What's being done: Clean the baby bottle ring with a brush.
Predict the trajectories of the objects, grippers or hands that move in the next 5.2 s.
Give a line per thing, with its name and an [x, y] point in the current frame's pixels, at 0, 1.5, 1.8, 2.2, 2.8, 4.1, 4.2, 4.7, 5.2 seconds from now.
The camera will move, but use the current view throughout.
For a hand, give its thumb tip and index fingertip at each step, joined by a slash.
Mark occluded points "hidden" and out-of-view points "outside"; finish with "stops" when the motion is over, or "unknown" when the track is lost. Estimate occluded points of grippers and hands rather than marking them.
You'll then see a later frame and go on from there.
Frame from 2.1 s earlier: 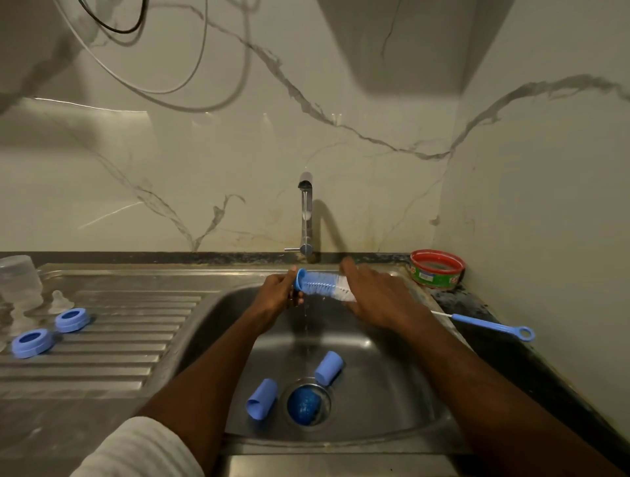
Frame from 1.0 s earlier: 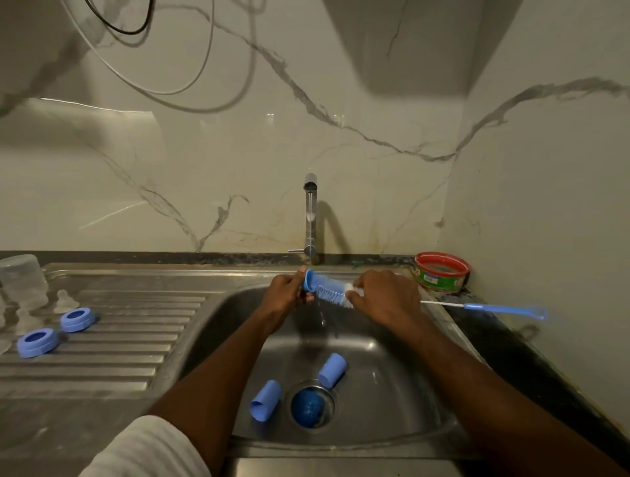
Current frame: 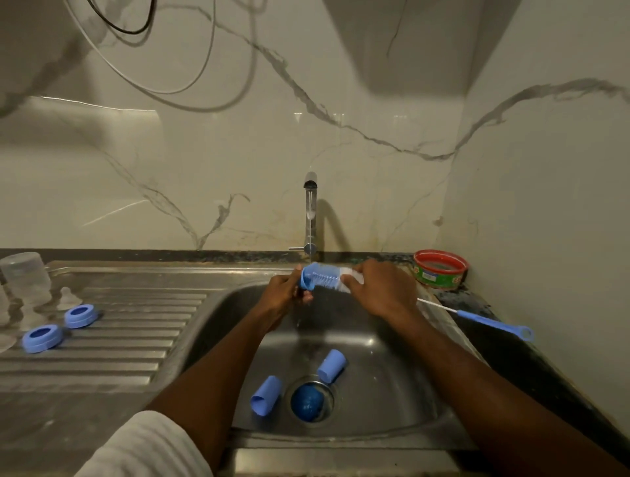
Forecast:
blue and white bottle brush: [335, 278] [253, 288] [174, 275] [174, 284] [305, 291] [342, 307] [342, 306] [340, 302] [342, 268]
sky-blue bottle ring: [305, 278] [177, 283] [119, 279] [114, 295] stops
translucent dark blue bottle cap: [308, 401] [308, 401] [308, 401] [308, 401] [308, 401] [312, 286] [312, 289] [315, 280] [298, 276]
left hand: [301, 268]/[310, 278] [181, 287]/[171, 273] [122, 278]/[108, 271] [117, 294]/[102, 285] [267, 294]/[263, 288] [321, 297]/[310, 272] [319, 298]/[307, 273] [311, 279]/[310, 270] [290, 271]/[301, 276]
right hand: [342, 274]/[354, 272] [264, 285]/[277, 281] [186, 272]/[203, 267] [183, 281]/[199, 277] [316, 290]/[327, 288] [352, 306]/[359, 297] [353, 305]/[360, 297] [352, 300]/[360, 292] [355, 277]/[362, 273]

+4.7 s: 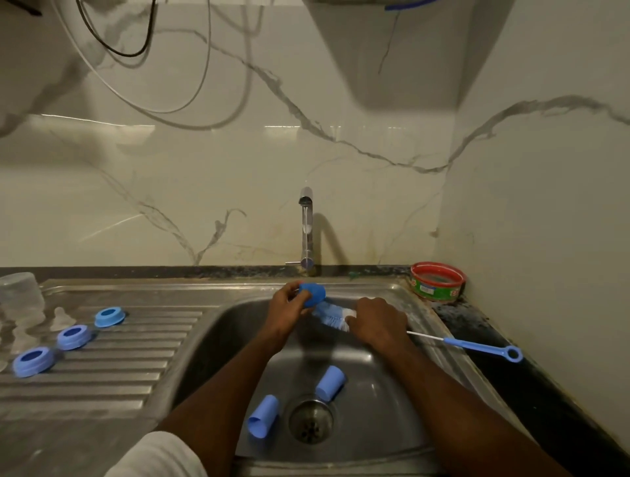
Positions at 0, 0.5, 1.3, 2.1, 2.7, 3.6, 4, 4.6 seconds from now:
blue and white bottle brush: [338, 317] [339, 282] [326, 277] [323, 273] [333, 270] [331, 284] [336, 280] [311, 285]
translucent dark blue bottle cap: [312, 294] [295, 291] [317, 293] [315, 289] [323, 291] [323, 299] [324, 292] [299, 300]
left hand: [308, 294]/[307, 285] [287, 286]/[298, 290] [320, 292]/[316, 289] [313, 283]/[321, 283] [324, 292]/[327, 287] [324, 307]/[311, 287] [319, 296]/[320, 290] [291, 292]/[306, 292]
right hand: [350, 315]/[358, 306] [352, 291]/[359, 287] [339, 294]/[343, 279] [333, 296]/[342, 279] [342, 291]/[352, 279] [342, 299]/[351, 293] [344, 299]/[354, 289] [321, 292]/[331, 288]

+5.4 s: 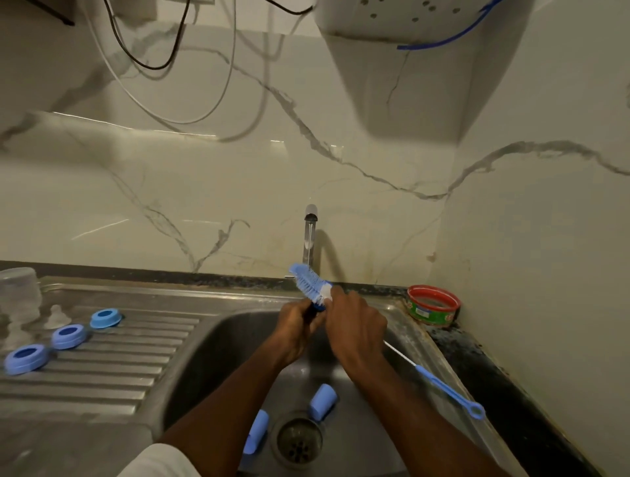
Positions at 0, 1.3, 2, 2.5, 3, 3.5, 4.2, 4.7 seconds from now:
blue and white bottle brush: [315, 287] [307, 290] [317, 297] [334, 298] [342, 306] [341, 311] [326, 326] [326, 315]
translucent dark blue bottle cap: [312, 311] [296, 299] [306, 312] [307, 311] [309, 309] [299, 314] [303, 319] [308, 318]
left hand: [314, 302]/[322, 297] [294, 301]/[307, 297] [300, 301]/[309, 301] [307, 293]/[310, 300] [316, 309]/[314, 296] [302, 328]/[302, 300] [310, 333]/[310, 307] [313, 335]/[314, 300]
right hand: [328, 305]/[338, 294] [324, 300]/[330, 292] [327, 309]/[335, 300] [345, 306]/[353, 296] [355, 314]/[362, 305] [352, 317]/[361, 311] [336, 324]/[339, 310] [335, 320]/[342, 305]

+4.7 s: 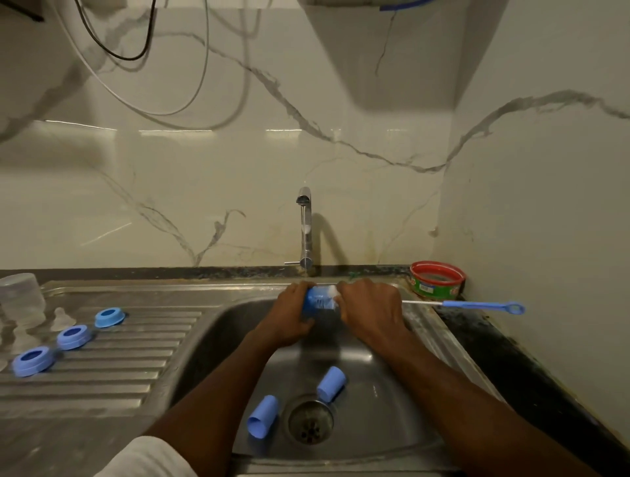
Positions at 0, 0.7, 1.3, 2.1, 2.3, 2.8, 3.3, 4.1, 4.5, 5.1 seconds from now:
blue and white bottle brush: [327, 297] [324, 298] [316, 307] [330, 309] [320, 306] [326, 304] [332, 306] [322, 300] [320, 312] [329, 306]
translucent dark blue bottle cap: [309, 302] [307, 307] [298, 309] [302, 303] [297, 304] [297, 304] [311, 312] [297, 306] [301, 312] [305, 314]
left hand: [316, 319]/[314, 284] [314, 322]/[311, 294] [313, 324]/[303, 294] [311, 315]/[310, 289] [307, 317]/[305, 290] [308, 318]/[304, 292] [319, 328]/[317, 299] [307, 315]/[306, 292] [312, 322]/[309, 297] [312, 324]/[311, 297]
right hand: [335, 302]/[342, 287] [335, 297]/[341, 286] [326, 302]/[329, 292] [336, 331]/[342, 282] [349, 326]/[332, 299] [341, 304]/[345, 300] [337, 300]/[346, 293] [332, 295]/[340, 298] [326, 304]/[335, 301] [338, 300]/[348, 297]

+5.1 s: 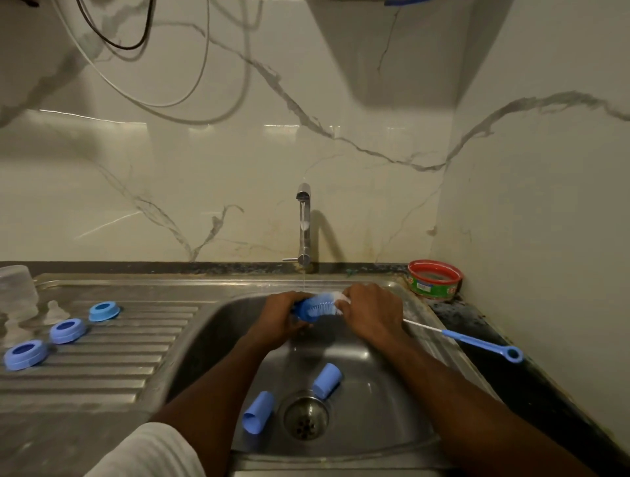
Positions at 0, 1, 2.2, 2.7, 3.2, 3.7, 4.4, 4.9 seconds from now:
blue and white bottle brush: [327, 304] [318, 302] [321, 306] [318, 302] [348, 295] [344, 324] stops
translucent dark blue bottle cap: [303, 311] [291, 301] [303, 295] [299, 294] [300, 303] [301, 298] [300, 303] [303, 294]
left hand: [309, 321]/[309, 294] [298, 311]/[293, 286] [307, 307]/[305, 281] [305, 305]/[302, 280] [308, 310]/[297, 291] [308, 305]/[297, 285] [309, 311]/[300, 291] [313, 305]/[301, 281]
right hand: [336, 298]/[346, 295] [325, 299]/[333, 295] [326, 302]/[336, 302] [324, 298]/[334, 302] [362, 298]/[367, 293] [353, 314]/[362, 310] [352, 315]/[360, 308] [348, 316]/[358, 310]

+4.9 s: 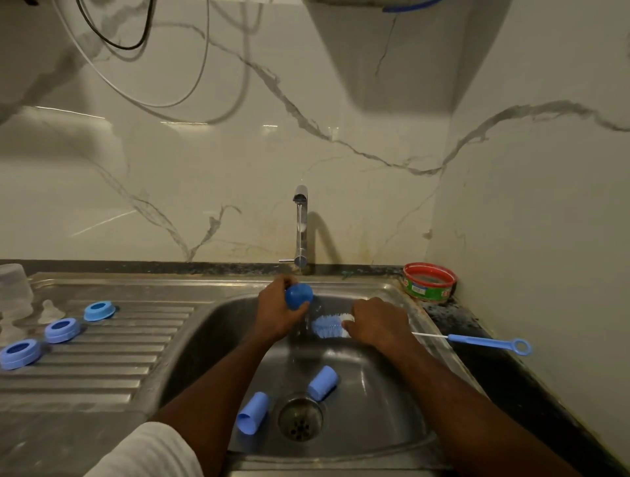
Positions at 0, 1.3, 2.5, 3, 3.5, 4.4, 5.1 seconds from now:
blue and white bottle brush: [336, 326] [332, 331] [331, 332] [333, 332] [320, 349] [308, 321] [275, 311]
translucent dark blue bottle cap: [298, 295] [301, 299] [304, 302] [297, 308] [277, 317] [267, 306] [222, 311]
left hand: [308, 306]/[297, 282] [306, 311]/[297, 290] [308, 301]/[301, 283] [304, 319]/[295, 295] [284, 332]/[272, 305] [276, 321]/[262, 301] [236, 322]/[221, 295]
right hand: [343, 318]/[353, 311] [339, 322]/[349, 314] [339, 325]/[351, 318] [353, 337]/[352, 320] [343, 332]/[339, 327] [322, 324]/[321, 311] [296, 315]/[291, 299]

